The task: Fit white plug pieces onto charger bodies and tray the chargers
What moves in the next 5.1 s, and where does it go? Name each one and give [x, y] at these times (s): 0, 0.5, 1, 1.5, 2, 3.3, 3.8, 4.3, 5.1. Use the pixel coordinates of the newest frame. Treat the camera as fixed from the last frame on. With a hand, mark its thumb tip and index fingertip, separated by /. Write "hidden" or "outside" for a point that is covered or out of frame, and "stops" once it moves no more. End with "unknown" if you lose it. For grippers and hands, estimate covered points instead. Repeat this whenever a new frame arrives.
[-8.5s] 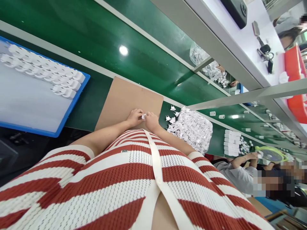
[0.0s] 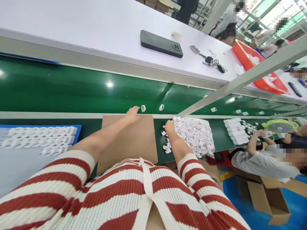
white charger body: [143, 108] [140, 110] [138, 139] [137, 141] [137, 142] [135, 143] [98, 147] [41, 153] [41, 153]
white plug piece: [165, 127] [157, 129] [144, 139] [139, 141] [139, 141] [137, 143] [99, 147] [40, 153] [40, 153]
white charger body: [162, 107] [162, 107] [162, 107] [162, 107] [162, 107] [162, 107] [162, 107] [162, 107] [137, 136]
left hand: [139, 117]/[140, 110] [140, 114]/[141, 113] [139, 145]/[138, 140] [139, 144]/[138, 141] [139, 144]/[138, 141] [136, 144]/[136, 143] unknown
right hand: [163, 125]/[166, 123] [155, 129]/[155, 128] [142, 140]/[144, 137] [142, 143]/[138, 143] [143, 143]/[139, 141] [139, 142]/[137, 139] [166, 138]/[165, 134] [159, 140]/[159, 136] [153, 136]/[153, 133]

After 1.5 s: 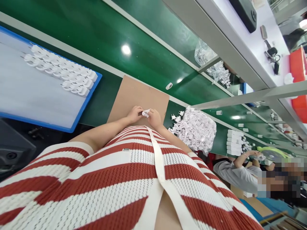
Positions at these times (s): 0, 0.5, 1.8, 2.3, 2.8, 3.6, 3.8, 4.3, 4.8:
white charger body: [143, 113] [144, 114] [143, 113] [110, 101] [55, 82] stops
white plug piece: [147, 113] [147, 113] [144, 114] [110, 102] [54, 82] stops
white charger body: [169, 86] [169, 86] [169, 86] [169, 86] [169, 86] [142, 110] [142, 116] [143, 114] [142, 113]
white plug piece: hidden hidden hidden hidden [166, 117] [168, 112] [155, 115] [146, 114] [144, 113]
right hand: [149, 116]/[145, 115] [150, 116]/[146, 114] [147, 114]/[146, 111] [171, 121]/[171, 118] [166, 119]/[166, 117] [164, 112]/[164, 110] [153, 115]/[153, 113] [147, 117]/[144, 115] [145, 115]/[143, 115]

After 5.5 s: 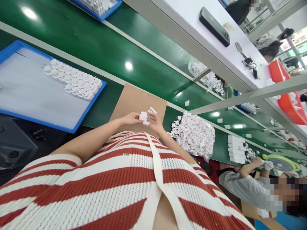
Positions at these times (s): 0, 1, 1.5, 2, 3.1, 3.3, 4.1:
white charger body: [143, 118] [108, 104] [87, 95] [62, 84] stops
white plug piece: [143, 114] [110, 103] [90, 95] [61, 84] stops
white charger body: [188, 103] [188, 103] [188, 103] [188, 103] [155, 107] [147, 116] [144, 120]
white plug piece: hidden hidden [174, 126] [167, 124] [154, 133] [157, 126] [150, 122]
left hand: [146, 123]/[145, 121] [117, 104]/[115, 103] unknown
right hand: [144, 122]/[149, 109] [159, 126]/[162, 119] [175, 129]/[173, 127] [168, 124]/[168, 125] [154, 134]/[154, 128] [157, 125]/[158, 122] [149, 122]/[149, 120]

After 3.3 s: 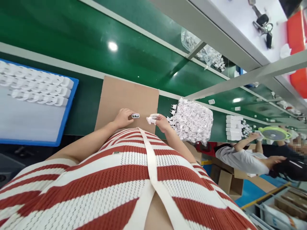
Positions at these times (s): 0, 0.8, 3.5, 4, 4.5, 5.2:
white charger body: [135, 116] [134, 119] [17, 94] stops
white plug piece: [150, 120] [143, 117] [15, 94] stops
right hand: [149, 122]/[150, 117] [140, 119]/[140, 116] [164, 129]/[164, 123] [168, 129]/[168, 123] [168, 112]/[167, 109] [162, 107]/[161, 101]

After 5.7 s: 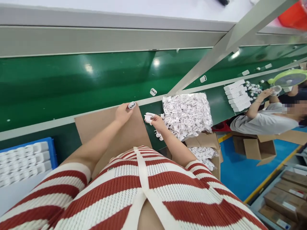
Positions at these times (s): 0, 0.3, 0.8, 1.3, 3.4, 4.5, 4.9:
white charger body: [131, 105] [126, 142] [125, 146] [124, 147] outside stops
white plug piece: [148, 119] [144, 126] [135, 134] [134, 134] outside stops
white charger body: [153, 92] [153, 92] [153, 92] [153, 92] [153, 92] [123, 152] [123, 153]
white plug piece: hidden hidden hidden hidden [149, 132] [141, 132] [139, 137]
left hand: [132, 109]/[132, 105] [130, 139]/[130, 134] [134, 136]/[133, 133] [134, 136]/[134, 133] [86, 120]/[82, 113] [133, 139]/[131, 135] [133, 139]/[131, 135]
right hand: [145, 120]/[146, 115] [142, 129]/[142, 123] [136, 136]/[133, 136] [136, 135]/[133, 137] [149, 132]/[146, 128] [141, 133]/[140, 130] [138, 139]/[137, 134]

